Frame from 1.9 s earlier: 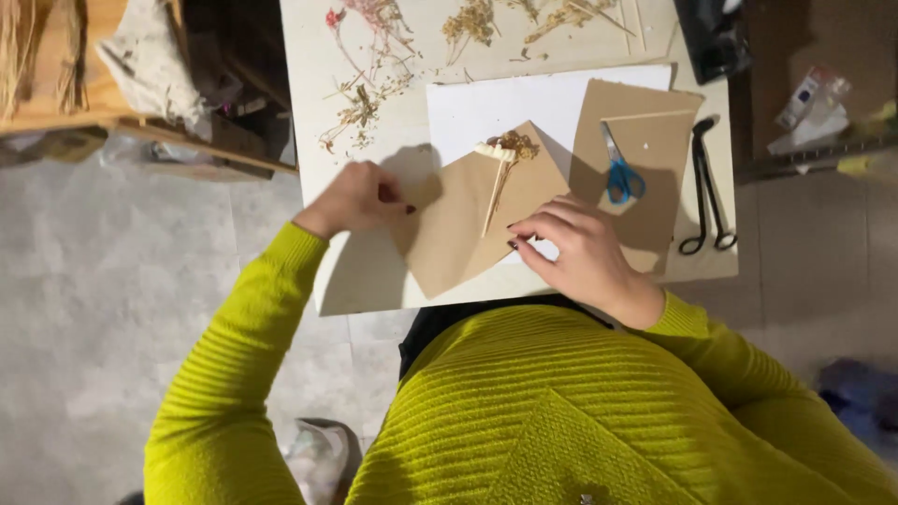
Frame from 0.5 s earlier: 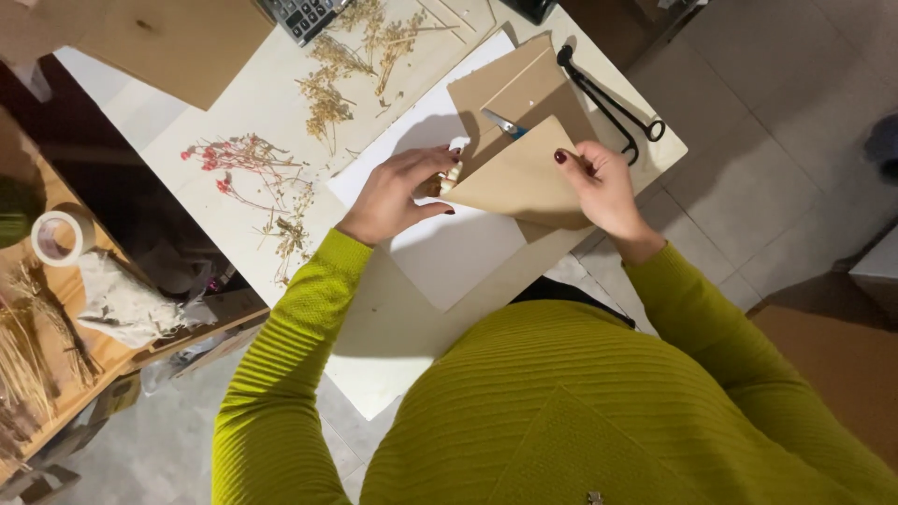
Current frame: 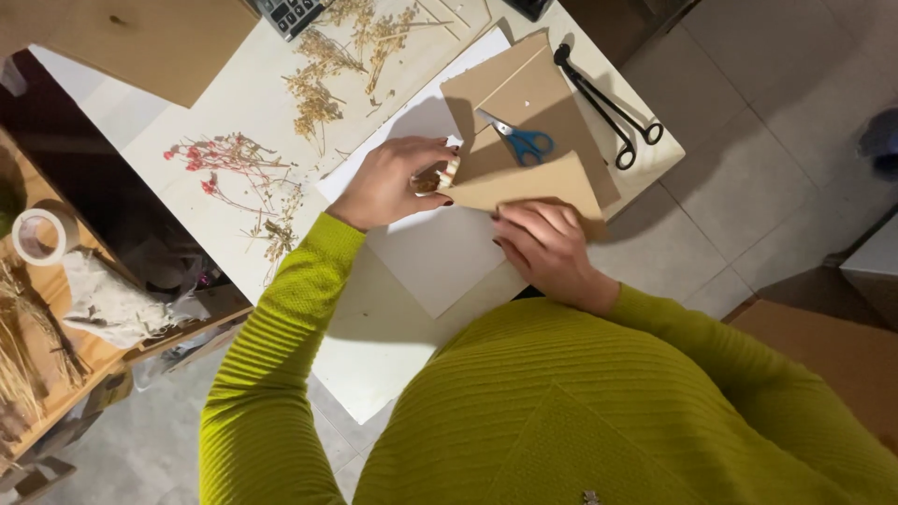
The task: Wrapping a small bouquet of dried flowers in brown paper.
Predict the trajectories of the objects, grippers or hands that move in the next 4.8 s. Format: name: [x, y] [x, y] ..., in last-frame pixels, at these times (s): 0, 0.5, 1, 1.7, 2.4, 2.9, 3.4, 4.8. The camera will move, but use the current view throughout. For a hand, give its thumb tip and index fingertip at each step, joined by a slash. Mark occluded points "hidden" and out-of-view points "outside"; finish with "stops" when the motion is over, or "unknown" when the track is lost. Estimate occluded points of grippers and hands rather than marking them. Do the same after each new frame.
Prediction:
brown wrapping paper sheet: [526, 189] [517, 169] [489, 169] [470, 178] [461, 180] [445, 242] [451, 224] [456, 226]
small dried flower bouquet with white daisy: [439, 174] [447, 163] [432, 170] [426, 183] [395, 171] [372, 175] [396, 159] [409, 164]
left hand: [442, 201]/[452, 156] [442, 189]/[448, 139] [467, 219]/[469, 190] [472, 218]/[470, 205] [437, 205]/[421, 164] [316, 192]/[365, 147] [333, 166]/[414, 112] [420, 164]/[408, 130]
right hand: [499, 241]/[498, 227] [498, 219]/[493, 199] [500, 212]/[491, 199] [491, 223]/[487, 212] [516, 200]/[518, 182] [512, 281]/[519, 261] [463, 210]/[466, 169] [466, 165]/[467, 157]

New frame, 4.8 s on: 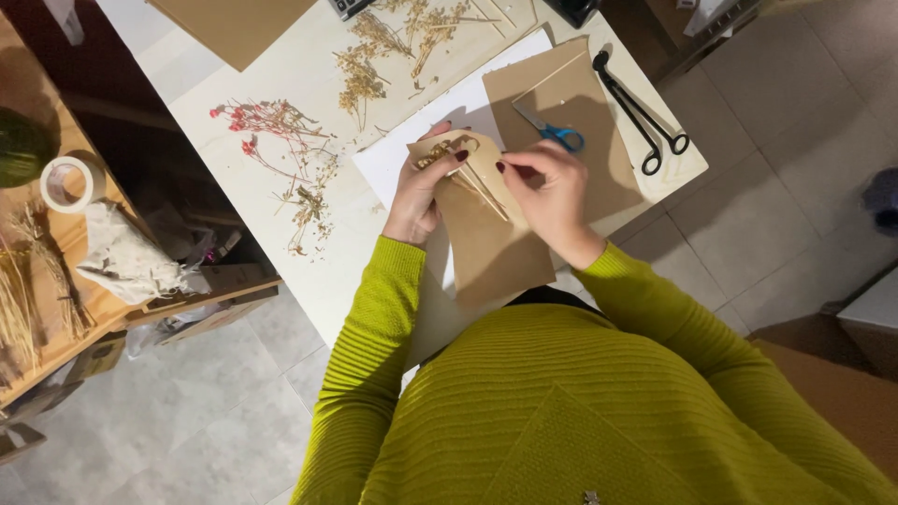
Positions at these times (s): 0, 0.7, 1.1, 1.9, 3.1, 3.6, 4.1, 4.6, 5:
brown wrapping paper sheet: [484, 224] [483, 224] [481, 228] [491, 217] [487, 216] [484, 221] [485, 206] [481, 203] [483, 199]
small dried flower bouquet with white daisy: [449, 157] [446, 152] [443, 152] [441, 145] [442, 142] [443, 141] [435, 138] stops
left hand: [459, 158]/[450, 125] [464, 154]/[449, 117] [458, 150]/[448, 118] [454, 146]/[436, 115] [460, 142]/[438, 110] [458, 141]/[431, 110] [455, 152]/[439, 99] [450, 150]/[440, 110] [468, 167]/[443, 130]
right hand: [505, 166]/[507, 157] [486, 170]/[486, 163] [484, 170]/[476, 156] [517, 173]/[528, 177] [497, 151]/[505, 153] [481, 162]/[487, 166] [499, 194]/[496, 159] [498, 185]/[503, 156] [499, 182]/[505, 151]

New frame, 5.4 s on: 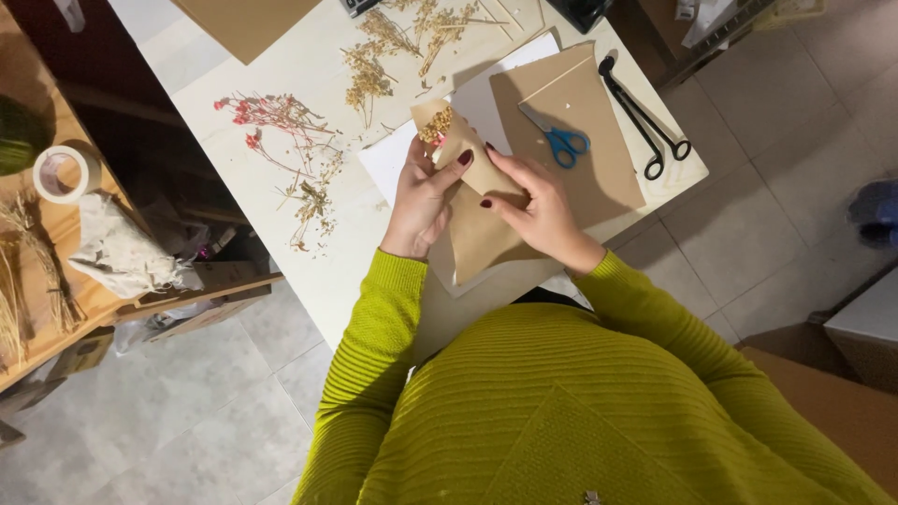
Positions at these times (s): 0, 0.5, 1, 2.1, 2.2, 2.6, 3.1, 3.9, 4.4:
brown wrapping paper sheet: [477, 199] [476, 205] [441, 239] [387, 255] [384, 254] [393, 244] [403, 240] [397, 250] [384, 261]
small dried flower bouquet with white daisy: [436, 129] [438, 139] [482, 169] hidden hidden hidden hidden hidden hidden
left hand: [462, 159]/[440, 122] [459, 163]/[445, 131] [480, 203]/[478, 165] [433, 275]/[423, 263] [427, 268]/[417, 263] [430, 276]/[411, 267] [447, 271]/[396, 245] [446, 257]/[435, 241] [437, 262]/[431, 248]
right hand: [485, 203]/[489, 151] [487, 199]/[487, 156] [493, 229]/[495, 210] [456, 226]/[428, 217] [446, 214]/[424, 210] [421, 202]/[421, 198] [421, 195]/[422, 194] [411, 183]/[415, 173] [433, 237]/[436, 235]

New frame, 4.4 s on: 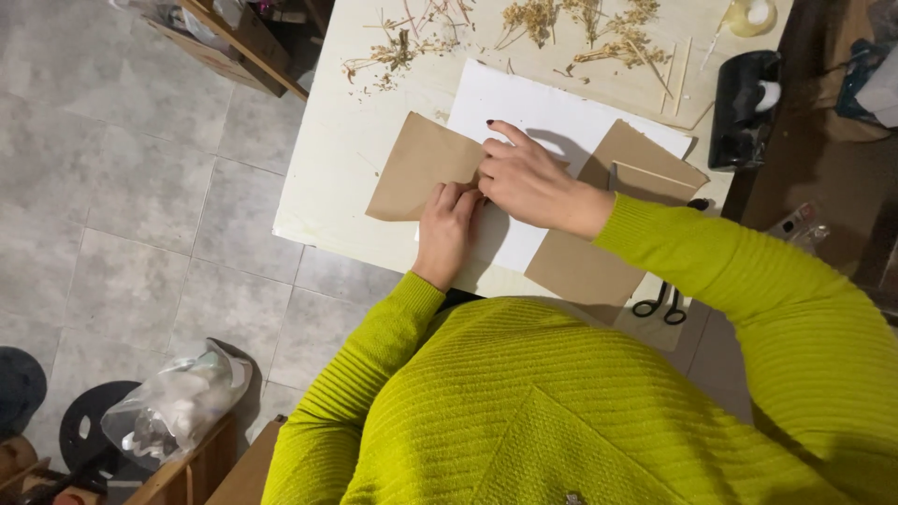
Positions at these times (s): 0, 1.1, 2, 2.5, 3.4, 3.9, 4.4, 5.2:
brown wrapping paper sheet: [438, 166] [455, 164] [473, 88] [535, 107] [566, 111] [548, 121] [559, 129] [546, 65]
small dried flower bouquet with white daisy: hidden hidden [478, 27] [486, 16] [520, 73] [479, 56] [512, 39] [567, 19]
left hand: [473, 208]/[480, 194] [442, 199]/[441, 196] [456, 123]/[450, 109] [504, 121]/[505, 102] [539, 150]/[537, 96] [534, 137]/[533, 128] [546, 126]/[548, 93] [555, 92]/[559, 74]
right hand: [491, 187]/[494, 188] [497, 181]/[493, 168] outside [615, 110]/[647, 47] [607, 109]/[621, 93] [618, 115]/[625, 80] [600, 85]/[610, 72] [566, 104]/[578, 82]

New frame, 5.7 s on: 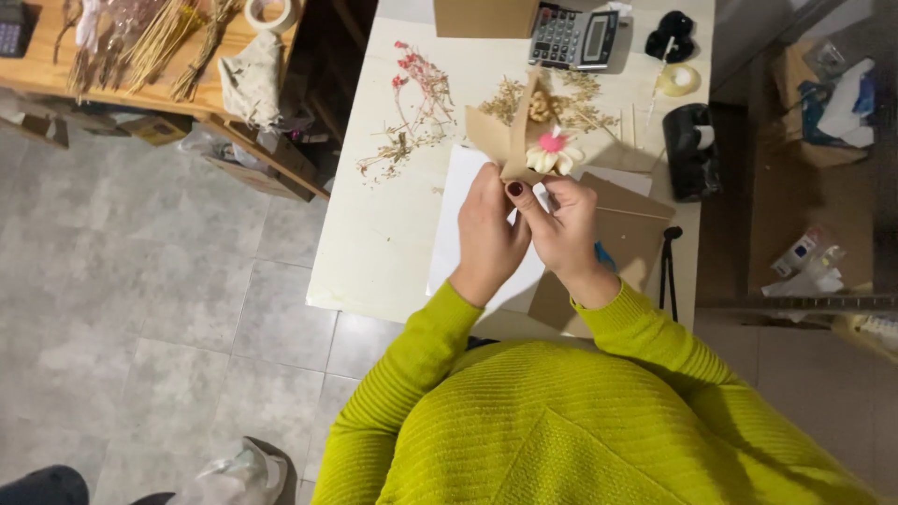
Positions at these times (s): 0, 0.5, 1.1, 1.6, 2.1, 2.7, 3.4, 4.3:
brown wrapping paper sheet: [511, 143] [477, 173] [489, 182] [441, 231] [468, 212] [495, 269] [516, 279] [511, 267]
small dried flower bouquet with white daisy: [550, 140] [489, 147] [417, 158] [424, 148] [422, 165] [438, 244] [460, 239] [458, 233]
left hand: [523, 193]/[519, 170] [495, 199]/[486, 172] [455, 202]/[451, 170] [363, 166]/[417, 127] [367, 181]/[414, 145] [430, 238]/[415, 199] [455, 268]/[490, 202] [456, 248]/[476, 229]
right hand: [518, 186]/[515, 176] [504, 205]/[507, 180] [543, 183]/[535, 174] [482, 364]/[470, 320] [482, 222]/[494, 214] [509, 243]/[519, 236] [516, 257]/[518, 240] [490, 250]/[488, 244]

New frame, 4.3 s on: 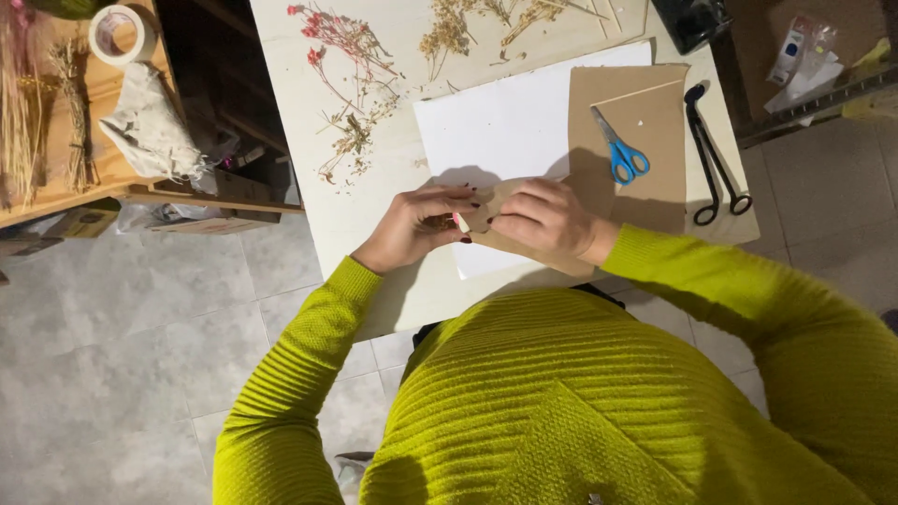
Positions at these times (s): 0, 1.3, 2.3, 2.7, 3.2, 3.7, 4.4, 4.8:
brown wrapping paper sheet: [530, 236] [535, 210] [537, 204] [525, 215] [526, 214] [523, 216] [530, 212] [512, 221]
small dried flower bouquet with white daisy: [457, 220] [454, 221] [444, 218] stops
left hand: [462, 236]/[477, 208] [463, 241]/[471, 209] [469, 237]/[464, 192] stops
right hand: [500, 226]/[496, 221] [494, 236]/[493, 232] [491, 240]/[491, 238] [564, 179]/[569, 184] [572, 178]/[579, 178] [538, 211]/[528, 169] [587, 172]/[588, 167] [507, 212]/[505, 194]

